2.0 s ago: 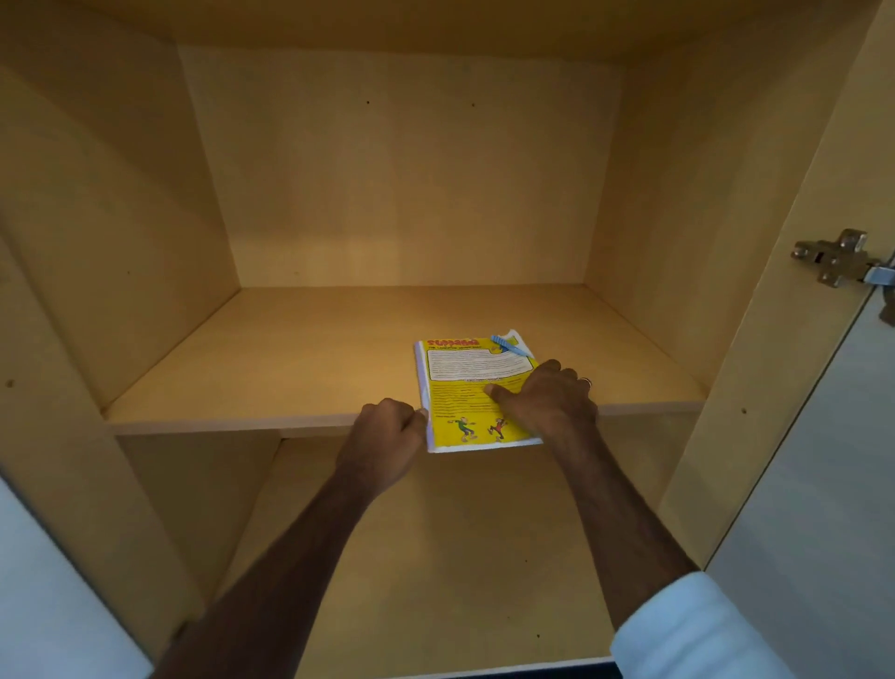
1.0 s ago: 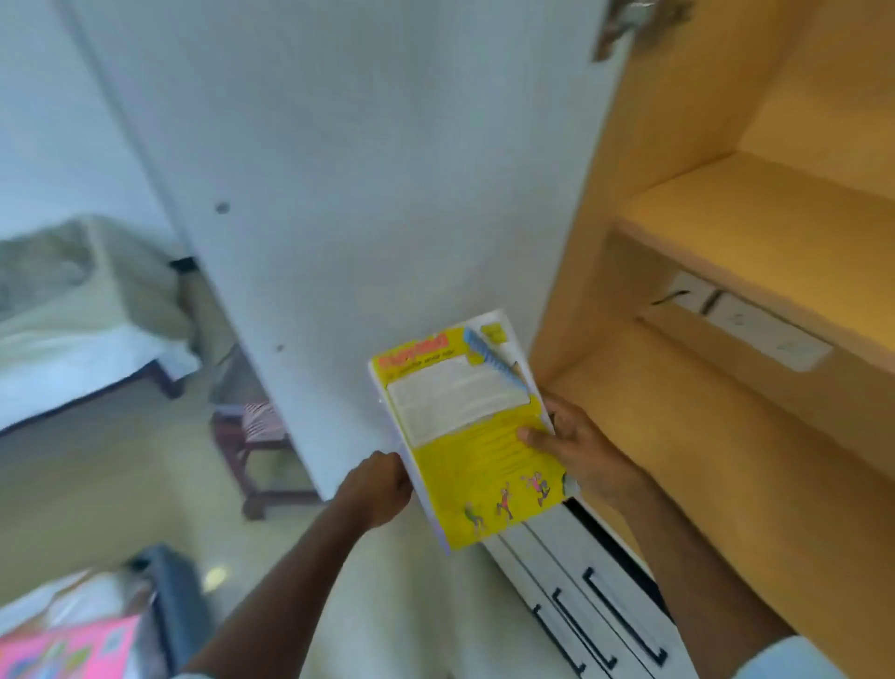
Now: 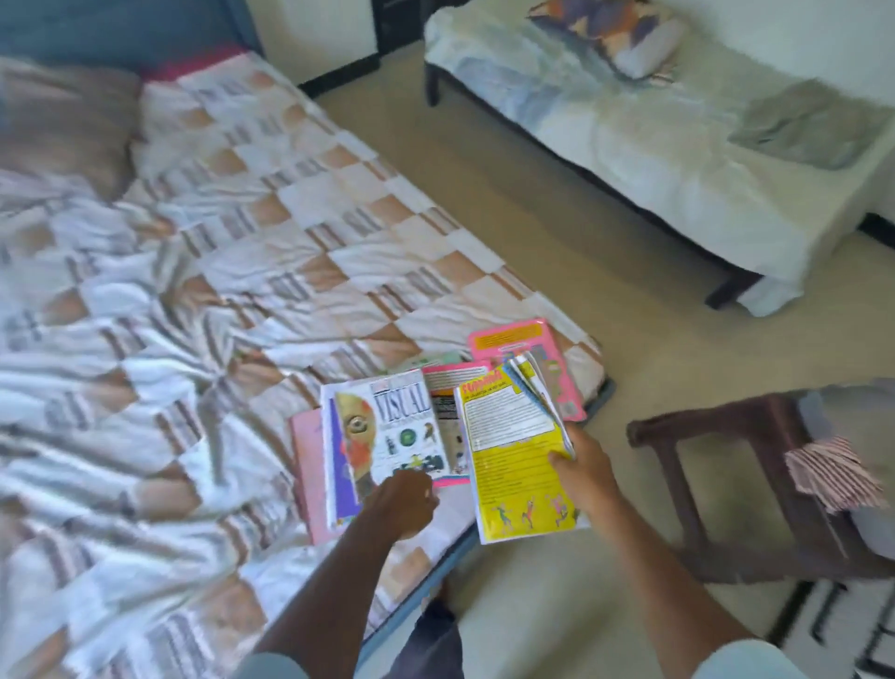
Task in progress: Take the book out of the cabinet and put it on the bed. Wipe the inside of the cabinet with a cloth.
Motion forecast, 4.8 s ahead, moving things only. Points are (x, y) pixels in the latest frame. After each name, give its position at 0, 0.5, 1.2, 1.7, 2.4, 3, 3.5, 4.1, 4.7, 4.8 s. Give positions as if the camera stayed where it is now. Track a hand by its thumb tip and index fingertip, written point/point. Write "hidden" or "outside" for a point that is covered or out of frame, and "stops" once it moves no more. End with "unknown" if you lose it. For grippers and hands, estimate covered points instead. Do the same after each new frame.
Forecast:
yellow paperback book: (516, 448) (470, 424) (478, 426) (475, 394) stops
red and white checkered cloth: (835, 473) (835, 473) (835, 473) (835, 473) (835, 473) (834, 459) (830, 459) (841, 465) outside outside
left hand: (434, 495)/(425, 498) (412, 465)/(405, 468) (463, 464)/(461, 459) (539, 434)/(534, 402) (782, 475)/(804, 439) (803, 478)/(805, 461) (790, 476)/(783, 468) (779, 472)/(768, 469) outside outside
right hand: (552, 459)/(552, 428) (491, 418)/(499, 392) (507, 423)/(512, 405) (566, 415)/(577, 391) (856, 494)/(872, 490) (853, 465)/(866, 456) (841, 466)/(861, 456) (867, 475)/(877, 465) (892, 480)/outside outside

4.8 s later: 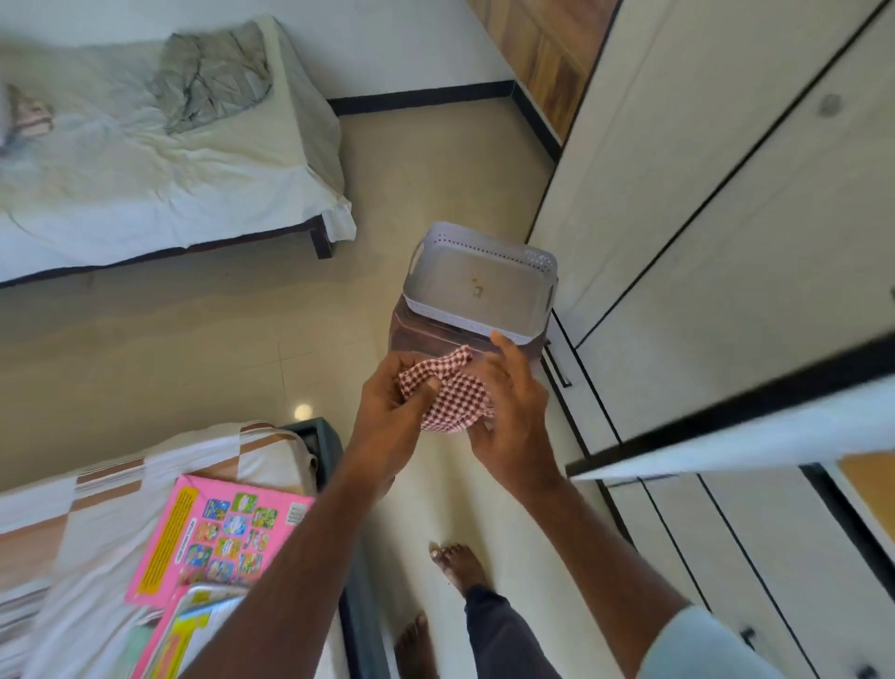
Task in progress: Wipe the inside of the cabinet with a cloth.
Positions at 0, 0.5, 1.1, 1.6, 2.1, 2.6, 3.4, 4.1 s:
red and white checkered cloth: (449, 391) (537, 522) outside outside hidden hidden hidden hidden
left hand: (435, 381)/(436, 370) (519, 461)/(541, 437) outside outside unknown
right hand: (458, 406)/(464, 363) (575, 525)/(575, 461) outside unknown

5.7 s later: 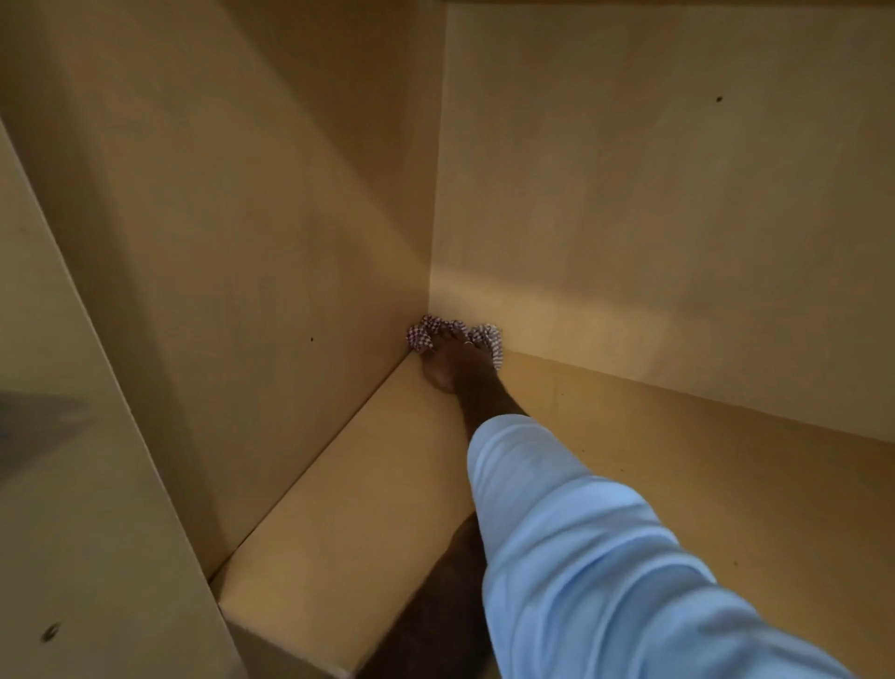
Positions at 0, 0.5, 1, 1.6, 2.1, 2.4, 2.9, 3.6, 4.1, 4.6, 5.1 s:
red and white checkered cloth: (454, 335) (585, 383) outside outside (483, 367) (421, 374) (853, 465) outside (648, 463) (418, 399) (406, 414)
right hand: (420, 338)/(418, 322) (638, 367)/(590, 368) outside (804, 457)/(804, 427) (436, 379)/(441, 352) (389, 372)/(392, 365) outside/(868, 429) outside (587, 472)/(587, 431) (362, 413)/(371, 379) (448, 392)/(403, 391)

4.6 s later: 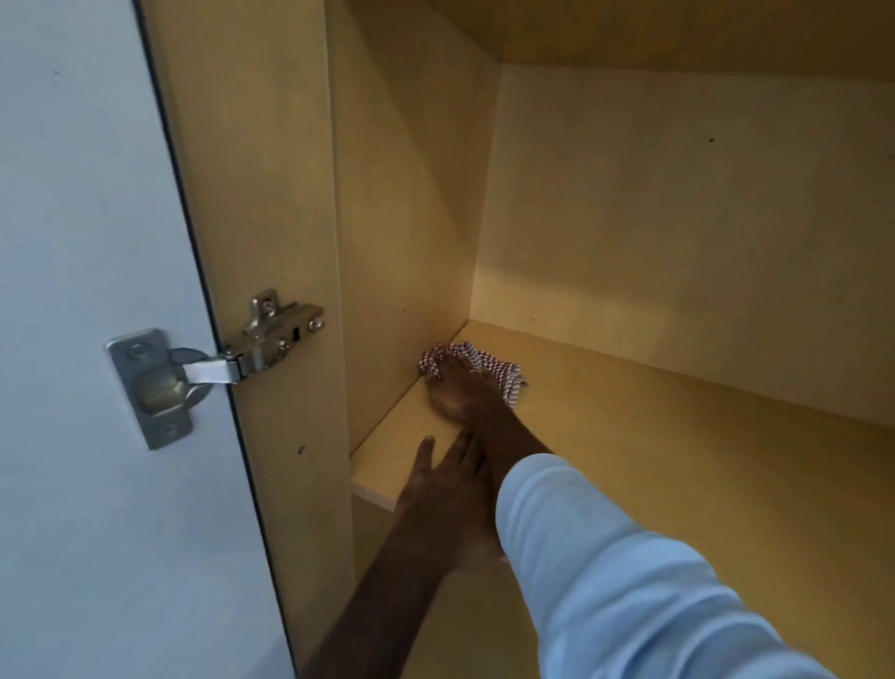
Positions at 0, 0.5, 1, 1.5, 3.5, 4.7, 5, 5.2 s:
red and white checkered cloth: (473, 365) (469, 372) (885, 505) outside (691, 459) (664, 557) (429, 460) (427, 458)
left hand: (524, 521)/(507, 440) (555, 536)/(532, 462) outside/(802, 574) outside/(767, 591) (663, 658)/(665, 582) (547, 619)/(528, 532) (431, 617)/(385, 533) (413, 638)/(378, 547)
right hand: (432, 372)/(435, 350) (501, 355)/(466, 356) outside outside (759, 438)/(695, 418) (578, 553)/(586, 495) (359, 477)/(374, 431) (354, 469)/(369, 432)

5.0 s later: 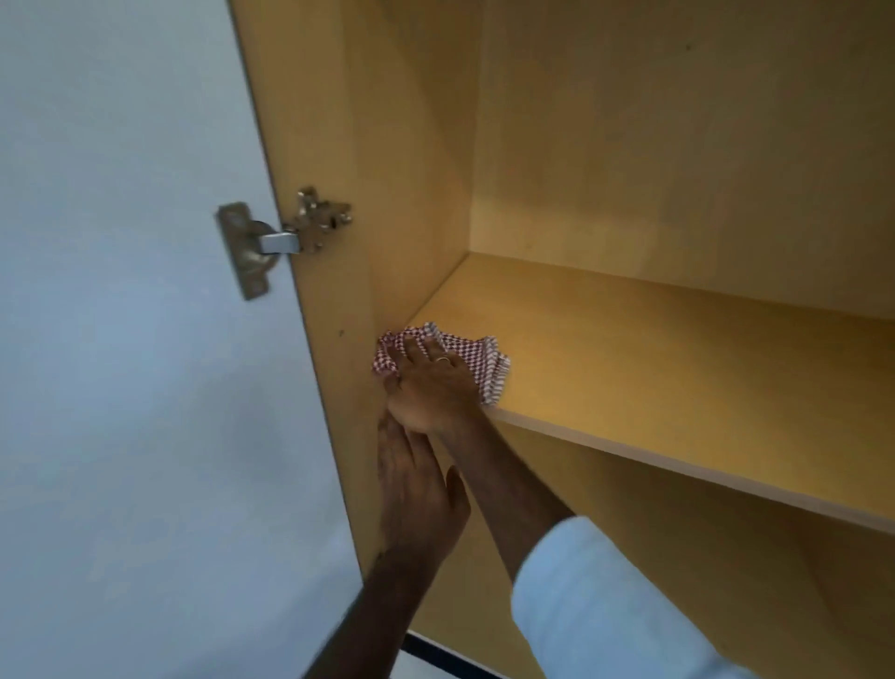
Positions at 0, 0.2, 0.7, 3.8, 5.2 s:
red and white checkered cloth: (445, 356) (443, 353) (503, 340) (577, 108) (641, 86)
left hand: (456, 476)/(414, 413) (442, 491)/(409, 424) (511, 416)/(479, 354) (615, 273)/(612, 228) (591, 265)/(569, 216)
right hand: (388, 369)/(396, 338) (383, 362)/(392, 338) (548, 321)/(497, 327) (607, 80)/(578, 103) (594, 118)/(608, 69)

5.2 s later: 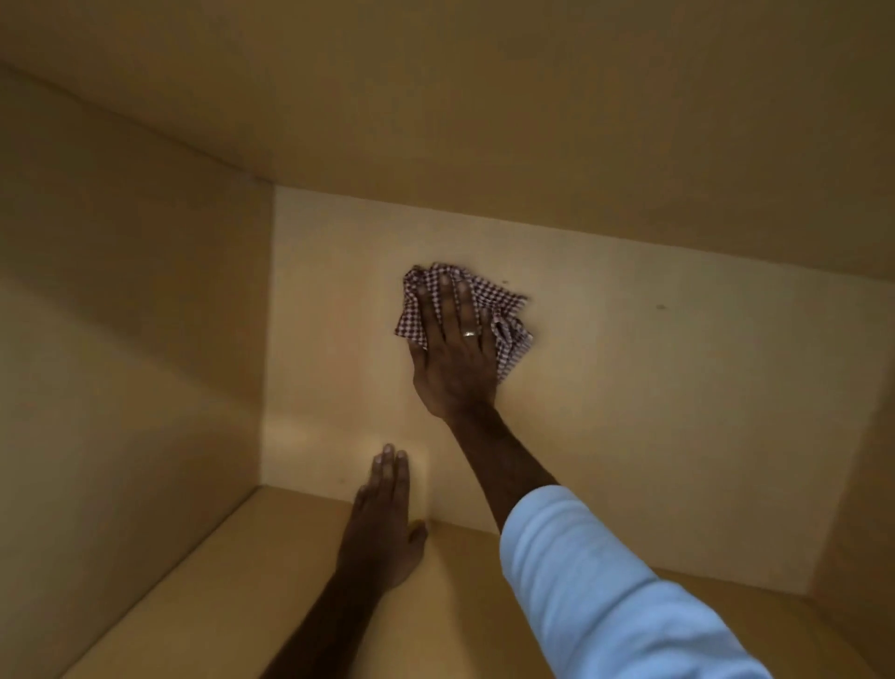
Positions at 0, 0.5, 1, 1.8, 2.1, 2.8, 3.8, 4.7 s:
red and white checkered cloth: (463, 311) (438, 353) (412, 395) (780, 504) (547, 450) (309, 423) (858, 487) (578, 523)

